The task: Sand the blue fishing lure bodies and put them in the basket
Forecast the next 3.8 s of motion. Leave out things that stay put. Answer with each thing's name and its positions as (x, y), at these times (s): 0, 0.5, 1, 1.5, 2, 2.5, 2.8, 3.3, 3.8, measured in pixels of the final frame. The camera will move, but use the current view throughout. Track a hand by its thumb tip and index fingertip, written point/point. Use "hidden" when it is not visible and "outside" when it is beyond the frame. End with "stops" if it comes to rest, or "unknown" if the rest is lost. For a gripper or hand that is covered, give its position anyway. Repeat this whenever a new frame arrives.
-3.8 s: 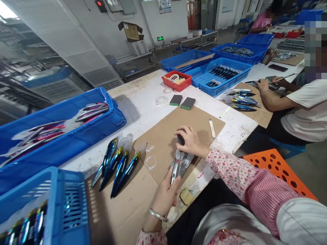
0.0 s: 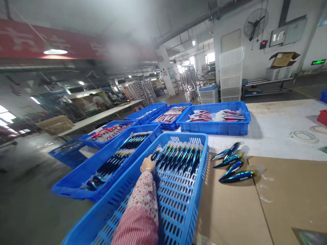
blue fishing lure body: (154, 157) (161, 151) (169, 152) (169, 152) (169, 152) hidden hidden hidden hidden
blue fishing lure body: (239, 177) (239, 177) (239, 177) (245, 170) (297, 227) outside outside outside outside
left hand: (157, 157)/(154, 156) (164, 151)/(161, 150) (170, 140)/(169, 137) (246, 178)/(247, 168) (309, 240)/(296, 219) outside/(306, 237) outside/(306, 239) outside/(311, 242) outside/(309, 238)

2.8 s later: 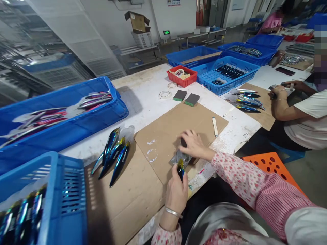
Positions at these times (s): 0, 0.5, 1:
dark sanding sponge: (183, 143) (183, 143) (184, 135)
right hand: (180, 146)/(178, 138) (180, 147)/(177, 140) (179, 136)/(180, 129)

